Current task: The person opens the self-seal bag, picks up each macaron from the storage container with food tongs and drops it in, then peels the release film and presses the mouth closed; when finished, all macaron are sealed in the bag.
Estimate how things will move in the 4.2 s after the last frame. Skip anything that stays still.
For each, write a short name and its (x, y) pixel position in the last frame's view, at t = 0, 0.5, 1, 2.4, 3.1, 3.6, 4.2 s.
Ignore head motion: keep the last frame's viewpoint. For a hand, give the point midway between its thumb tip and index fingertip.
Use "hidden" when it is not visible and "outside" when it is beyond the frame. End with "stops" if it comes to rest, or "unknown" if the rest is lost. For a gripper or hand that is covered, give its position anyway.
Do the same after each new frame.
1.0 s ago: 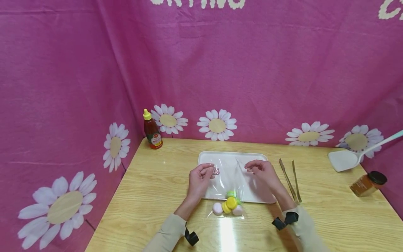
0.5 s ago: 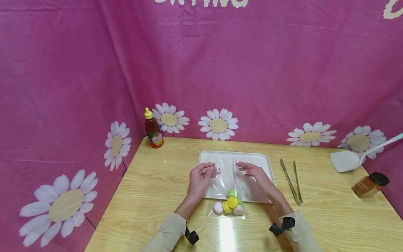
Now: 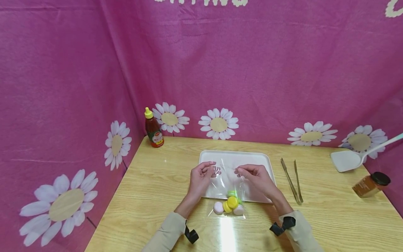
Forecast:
right hand: (238, 168) (246, 167) (248, 171) (232, 171) (221, 173) stops

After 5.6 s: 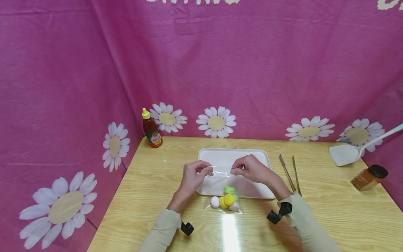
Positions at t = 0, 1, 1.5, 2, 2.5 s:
clear plastic bag of macarons: (225, 190) (225, 190) (217, 191) (184, 195) (159, 190)
left hand: (214, 166) (211, 164) (199, 170) (165, 177) (143, 166)
right hand: (233, 171) (243, 172) (234, 175) (203, 186) (178, 172)

